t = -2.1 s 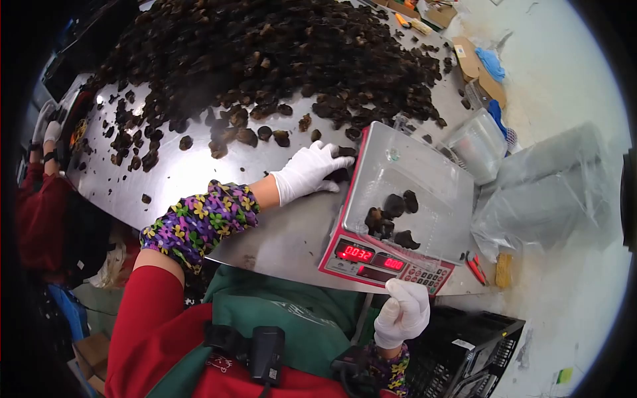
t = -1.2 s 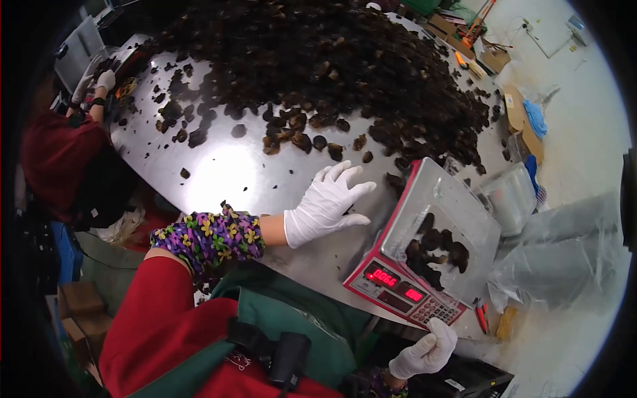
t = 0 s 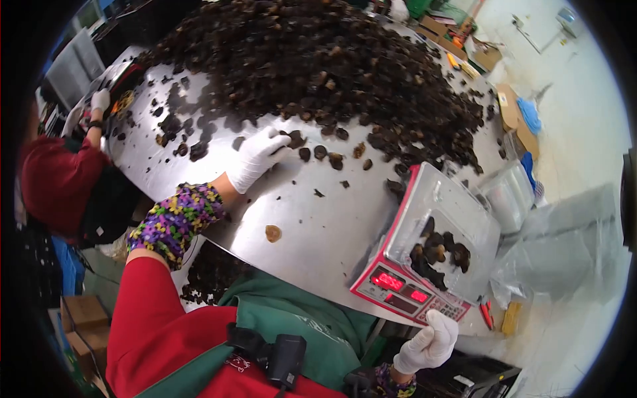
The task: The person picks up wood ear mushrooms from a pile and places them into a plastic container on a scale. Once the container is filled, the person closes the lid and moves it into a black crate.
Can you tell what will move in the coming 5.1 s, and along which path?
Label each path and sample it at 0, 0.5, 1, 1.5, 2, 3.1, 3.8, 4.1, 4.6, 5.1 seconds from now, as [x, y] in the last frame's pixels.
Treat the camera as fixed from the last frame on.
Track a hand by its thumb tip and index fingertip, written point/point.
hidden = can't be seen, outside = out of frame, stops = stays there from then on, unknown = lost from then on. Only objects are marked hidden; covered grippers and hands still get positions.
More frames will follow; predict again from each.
handful of dark wood ear mushrooms: [284, 142] [466, 265] hidden hidden hidden hidden hidden hidden hidden hidden
handful of dark wood ear mushrooms: hidden [253, 156] [260, 154] [276, 125] [292, 144] [459, 278] hidden hidden hidden hidden
handful of dark wood ear mushrooms: hidden hidden hidden hidden hidden [315, 198] [317, 195] [342, 195] [375, 170] hidden
left hand: [286, 151]/[289, 142] [460, 269]/[465, 257] [266, 148]/[246, 118] [285, 128]/[282, 119] [293, 150]/[296, 139] [457, 284]/[473, 263] [317, 192]/[322, 184] [345, 202]/[353, 190] [378, 182]/[382, 153] [371, 158]/[360, 126]
right hand: [429, 325]/[433, 313] [442, 334]/[444, 324] [418, 325]/[422, 312] [408, 321]/[411, 309] [414, 328]/[419, 315] [436, 334]/[440, 323] [438, 328]/[441, 316] [437, 328]/[441, 317] [439, 336]/[442, 325] [429, 321]/[434, 311]

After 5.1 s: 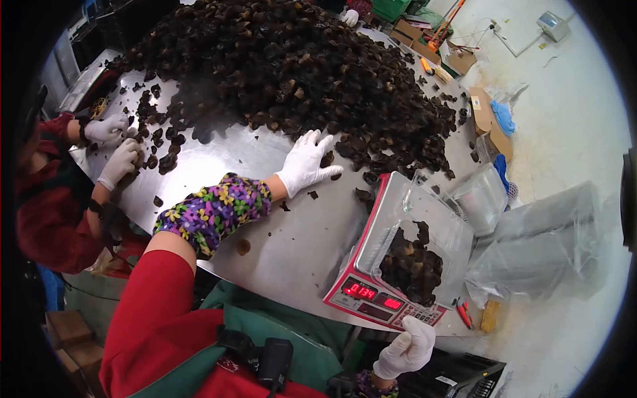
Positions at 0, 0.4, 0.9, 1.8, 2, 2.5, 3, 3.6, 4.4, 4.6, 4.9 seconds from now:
small mushroom scraps: [326, 164] [287, 231] [242, 233] hidden hidden hidden hidden hidden hidden hidden hidden
ragged dark mushroom piece: hidden hidden hidden hidden hidden hidden [269, 238] [269, 238] [290, 267] [302, 292] [320, 305]
handful of dark wood ear mushrooms: hidden hidden hidden hidden hidden hidden hidden hidden [251, 217] [243, 230] [239, 236]
left hand: [339, 168]/[329, 135] [292, 247]/[302, 233] [235, 265]/[230, 212] [239, 159]/[242, 121] [287, 54]/[280, 39] [322, 112]/[310, 97] [253, 203]/[264, 178] [223, 206]/[221, 195] [257, 205]/[264, 194] [246, 228]/[249, 220] [256, 262]/[254, 230]
right hand: [403, 330]/[407, 321] [394, 332]/[398, 320] [305, 314]/[304, 306] [261, 297]/[263, 261] [264, 298]/[264, 263] [264, 300]/[265, 263] [261, 287]/[267, 253] [272, 272]/[272, 255] [289, 275]/[288, 263] [305, 298]/[305, 287] [321, 310]/[323, 299]

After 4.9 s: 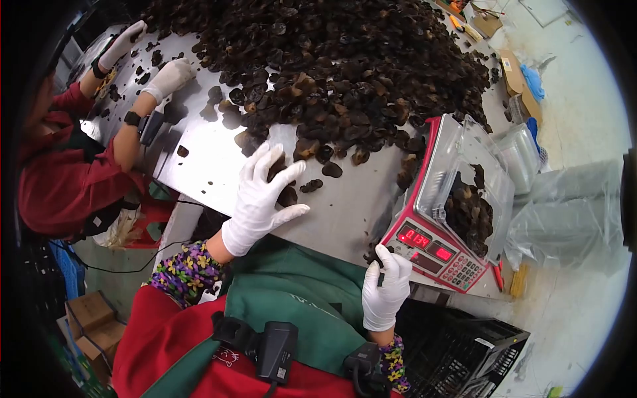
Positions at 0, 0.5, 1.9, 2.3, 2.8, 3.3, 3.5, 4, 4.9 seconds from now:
handful of dark wood ear mushrooms: [283, 179] [325, 170] [488, 174] [491, 207] hidden hidden hidden hidden hidden
dark wood ear mushroom: hidden hidden hidden hidden hidden hidden hidden [457, 232] [383, 241]
left hand: [301, 209]/[301, 171] [332, 185]/[337, 172] [493, 182]/[504, 175] [505, 211]/[510, 196] [415, 112]/[414, 105] [463, 208]/[486, 191] [462, 215]/[481, 204] [450, 238]/[456, 222] [376, 243]/[385, 238]
right hand: [374, 261]/[380, 247] [365, 260]/[373, 244] [509, 231]/[517, 221] [504, 251]/[511, 244] [504, 242]/[510, 235] [484, 212]/[491, 209] [508, 213]/[512, 209] [473, 258]/[463, 247] [392, 252]/[399, 251]

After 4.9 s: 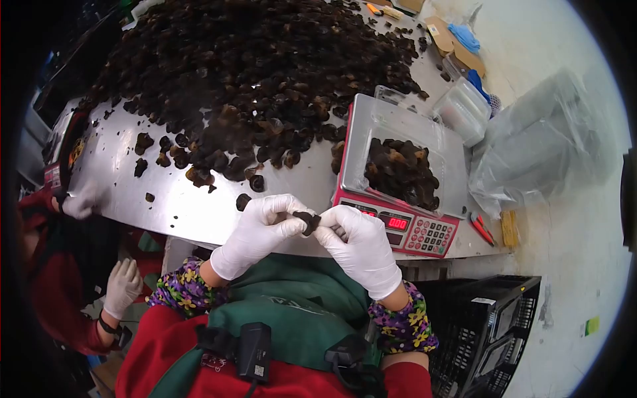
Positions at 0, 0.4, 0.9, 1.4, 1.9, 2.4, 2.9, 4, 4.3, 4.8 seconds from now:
dark wood ear mushroom: [307, 222] [301, 218] [214, 171] [300, 151] [440, 190] hidden hidden hidden hidden hidden
left hand: [302, 226]/[310, 219] [298, 223]/[304, 219] [211, 169]/[217, 161] [304, 157]/[306, 145] [434, 196]/[451, 176] [260, 195]/[262, 184] [262, 191]/[266, 184] [387, 145]/[382, 138] [375, 138]/[380, 129] [354, 153]/[357, 135]
right hand: [317, 229]/[324, 227] [315, 218]/[316, 222] [248, 268]/[251, 255] [422, 257]/[425, 264] [440, 217]/[462, 189] [445, 206]/[454, 185] [460, 227]/[459, 214] [451, 188]/[447, 177] [457, 178]/[451, 169] [461, 139]/[442, 134]

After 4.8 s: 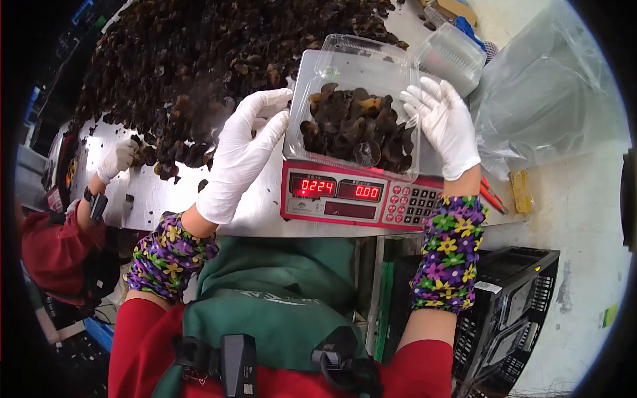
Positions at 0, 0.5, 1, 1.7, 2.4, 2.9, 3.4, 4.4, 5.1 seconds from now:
clear plastic clamshell container: [356, 117] [364, 127] [362, 122] [369, 122] [520, 273] [502, 354] hidden hidden hidden
clear plastic clamshell container: hidden hidden hidden hidden hidden hidden hidden [472, 28] [327, 100]
left hand: [283, 115]/[288, 94] [342, 170]/[302, 94] [297, 109]/[285, 89] [309, 151]/[305, 146] [433, 315]/[445, 291] [269, 178]/[277, 172] [204, 195]/[202, 187] [211, 199]/[205, 186] [191, 166]/[191, 154]
right hand: [442, 81]/[419, 80] [490, 90]/[448, 76] [403, 166]/[408, 160] [414, 173]/[413, 163] [531, 334]/[557, 296] [518, 363]/[511, 357] [553, 159]/[553, 139] [487, 40]/[485, 40] [275, 233]/[256, 213]

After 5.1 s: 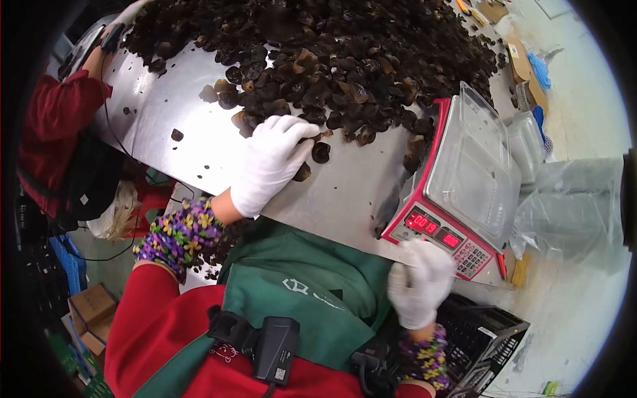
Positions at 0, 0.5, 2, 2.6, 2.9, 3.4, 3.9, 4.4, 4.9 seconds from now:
small dark wood ear mushrooms: [320, 152] [320, 144] [308, 180] [485, 189] [473, 178] stops
large brown wood ear mushroom: hidden hidden hidden hidden hidden [319, 84] [361, 110] [477, 201] [480, 212]
left hand: [305, 144]/[314, 131] [314, 135]/[315, 131] [276, 170]/[274, 156] [242, 149]/[236, 120] [312, 84]/[315, 55] [317, 93]/[328, 73] [369, 90]/[381, 93] [493, 193]/[510, 177] [403, 107]/[410, 86]
right hand: [397, 261]/[402, 244] [327, 224]/[327, 210] [295, 186]/[295, 165] [465, 197]/[481, 176] [465, 231]/[483, 216] [357, 232]/[356, 214] [491, 239]/[506, 226] [463, 241]/[478, 228] [477, 267]/[481, 259]

